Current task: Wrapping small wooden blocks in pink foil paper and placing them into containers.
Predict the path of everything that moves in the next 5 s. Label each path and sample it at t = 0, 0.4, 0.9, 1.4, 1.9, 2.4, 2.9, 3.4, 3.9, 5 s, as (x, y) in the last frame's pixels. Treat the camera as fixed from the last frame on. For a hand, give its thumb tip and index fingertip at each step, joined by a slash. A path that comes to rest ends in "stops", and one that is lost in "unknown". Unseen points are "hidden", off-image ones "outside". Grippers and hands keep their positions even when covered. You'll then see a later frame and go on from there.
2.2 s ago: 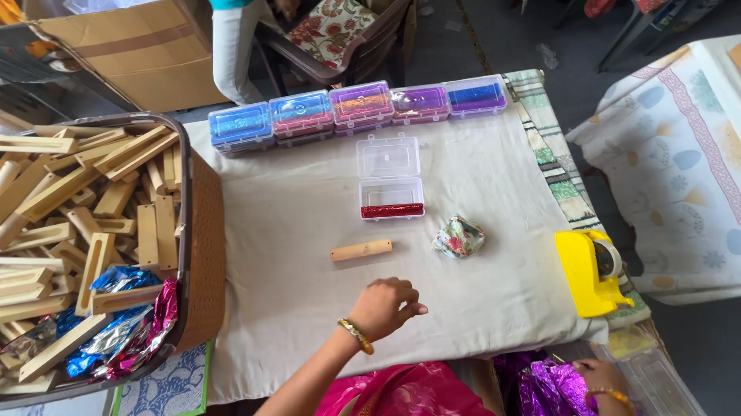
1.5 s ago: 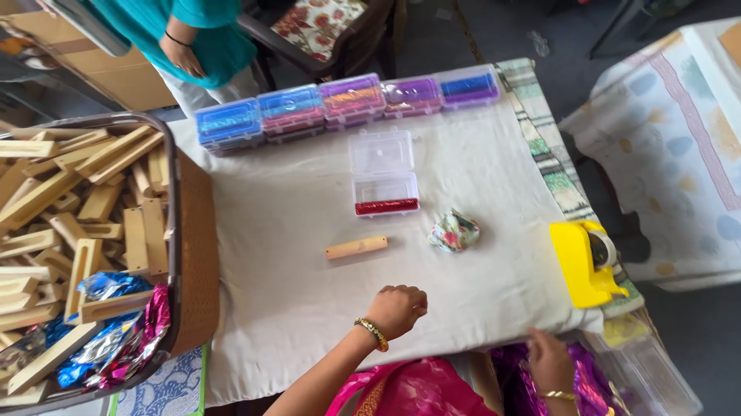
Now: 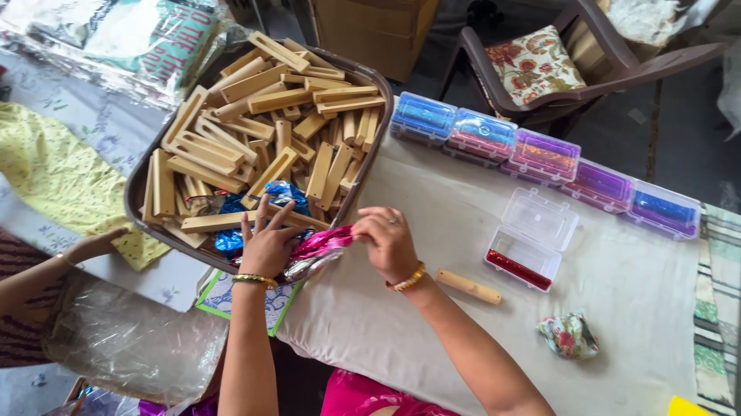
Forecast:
pink foil sheet: (321, 244) (451, 330) (498, 347) (485, 321) (494, 329) (498, 343) (487, 351) (487, 352) (507, 378) (513, 385)
left hand: (295, 242)/(302, 232) (298, 239)/(308, 226) (505, 344)/(503, 295) (471, 301)/(470, 293) (465, 311)/(480, 297) (470, 317)/(493, 305) (471, 315)/(483, 293) (489, 301)/(494, 296) (508, 343)/(533, 315) (496, 323)/(496, 316)
right hand: (353, 231)/(358, 233) (521, 265)/(523, 260) (513, 295)/(515, 289) (502, 335)/(501, 324) (580, 338)/(552, 316) (562, 339)/(559, 320) (544, 345)/(547, 331) (539, 326)/(550, 317) (564, 346)/(566, 331) (629, 368)/(632, 363)

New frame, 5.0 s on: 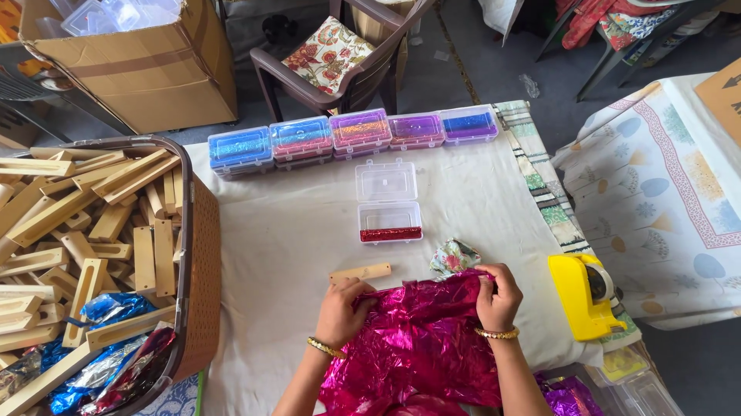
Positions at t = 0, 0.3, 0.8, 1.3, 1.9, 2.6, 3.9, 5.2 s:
pink foil sheet: (415, 343) (415, 343) (415, 348) (417, 351) (426, 349) (406, 347) (416, 316) (430, 300)
left hand: (374, 301)/(372, 295) (360, 313)/(358, 301) (382, 294)/(380, 295) (396, 298)/(400, 291) (401, 298)/(402, 305) (357, 287)/(358, 295) (389, 279)/(380, 258) (366, 286)/(365, 255)
right hand: (484, 271)/(482, 266) (489, 279)/(486, 272) (467, 293)/(461, 273) (415, 290)/(414, 287) (416, 304)/(419, 304) (460, 295)/(461, 294) (436, 288)/(438, 292) (506, 273)/(515, 254)

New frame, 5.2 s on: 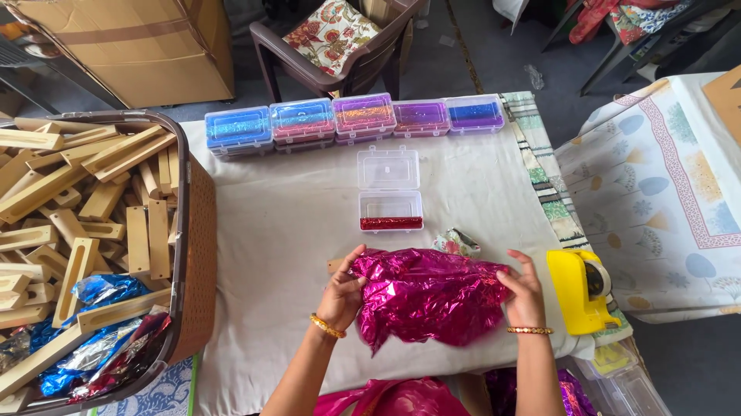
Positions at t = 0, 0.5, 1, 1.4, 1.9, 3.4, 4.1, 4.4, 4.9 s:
pink foil sheet: (428, 295) (424, 312) (426, 305) (439, 328) (434, 332) (433, 347) (425, 337) (427, 335) (420, 331)
left hand: (364, 278)/(365, 247) (359, 283)/(358, 253) (334, 274)/(327, 248) (373, 317)/(383, 290) (378, 325)/(387, 315) (356, 312)/(360, 303) (349, 317)/(350, 316) (350, 315)/(352, 312) (364, 320)/(357, 314)
right hand: (506, 271)/(516, 252) (483, 285)/(484, 267) (495, 278)/(498, 265) (491, 285)/(493, 268) (486, 289)/(491, 276) (294, 394)/(264, 360) unknown

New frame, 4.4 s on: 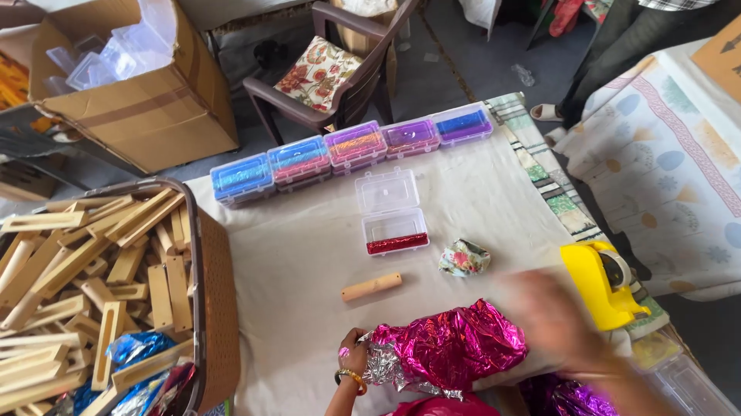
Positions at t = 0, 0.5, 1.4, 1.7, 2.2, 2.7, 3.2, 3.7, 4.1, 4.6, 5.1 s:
pink foil sheet: (446, 349) (435, 346) (415, 353) (415, 357) (410, 354) (405, 351) (406, 360) (403, 360) (396, 351) (400, 347) (402, 345)
left hand: (366, 339)/(368, 336) (377, 343)/(370, 338) (371, 346)/(368, 318) (364, 349)/(365, 326) (349, 332)/(352, 333) (362, 333)/(343, 316) (360, 337)/(356, 320) (359, 336)/(355, 334) (342, 323)/(341, 326) (341, 320)/(341, 324) (347, 323)/(348, 318)
right hand: (499, 330)/(483, 300) (398, 376)/(390, 336) (458, 329)/(451, 311) (463, 321)/(455, 312) (464, 313)/(452, 312) (447, 315)/(441, 315) (448, 315)/(440, 312) (451, 312)/(446, 307) (443, 309)/(451, 303) (447, 312)/(448, 301) (428, 301)/(440, 295)

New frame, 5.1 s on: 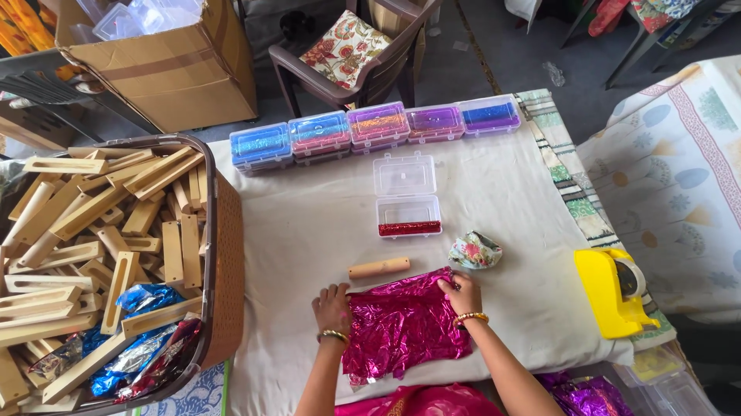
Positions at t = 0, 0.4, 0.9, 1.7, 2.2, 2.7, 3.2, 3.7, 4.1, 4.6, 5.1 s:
pink foil sheet: (404, 325) (405, 325) (402, 324) (375, 291) (381, 297) (381, 297) (379, 303) (373, 306) (377, 306) (360, 312) (313, 358)
small wooden block: (379, 267) (379, 267) (379, 267) (386, 256) (391, 262) (390, 261) (393, 260) (384, 267) (384, 268) (422, 248) (413, 246)
left hand: (352, 297)/(354, 292) (409, 339)/(417, 314) (409, 338)/(417, 310) (400, 293)/(384, 267) (344, 302)/(330, 287) (332, 294)/(317, 273) (390, 315)/(379, 280) (313, 315)/(300, 304) (335, 323)/(327, 300) (314, 301)/(310, 299) (302, 323)/(302, 321)
right hand: (434, 285)/(446, 281) (442, 271)/(455, 273) (439, 261)/(439, 255) (399, 266)/(396, 249) (399, 271)/(395, 253) (399, 271)/(396, 252) (404, 273)/(402, 254) (394, 277)/(390, 258) (395, 278)/(390, 259) (430, 260)/(426, 240) (421, 251)/(418, 241)

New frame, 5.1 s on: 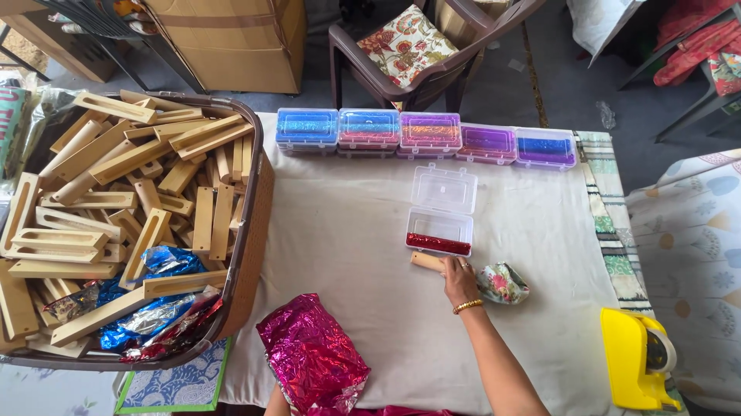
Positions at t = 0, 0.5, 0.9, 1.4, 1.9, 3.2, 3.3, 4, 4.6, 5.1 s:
pink foil sheet: (313, 354) (333, 339) (364, 348) (388, 326) (414, 329) (391, 324) (391, 326) (393, 323) stops
left hand: (308, 316)/(308, 313) (335, 324)/(342, 321) (352, 307)/(362, 303) (361, 314)/(377, 308) (370, 335)/(385, 330) (352, 292)/(341, 283) (349, 289)/(346, 283) (354, 293)/(356, 285) (355, 302)/(353, 290) (356, 293)/(355, 283)
right hand: (441, 270)/(442, 259) (445, 272)/(444, 253) (392, 297)/(390, 283) (425, 270)/(428, 273) (449, 265)/(453, 271) (440, 291)/(444, 277) (435, 299)/(437, 281) (433, 305)/(430, 283) (436, 301)/(439, 285) (420, 286)/(424, 282)

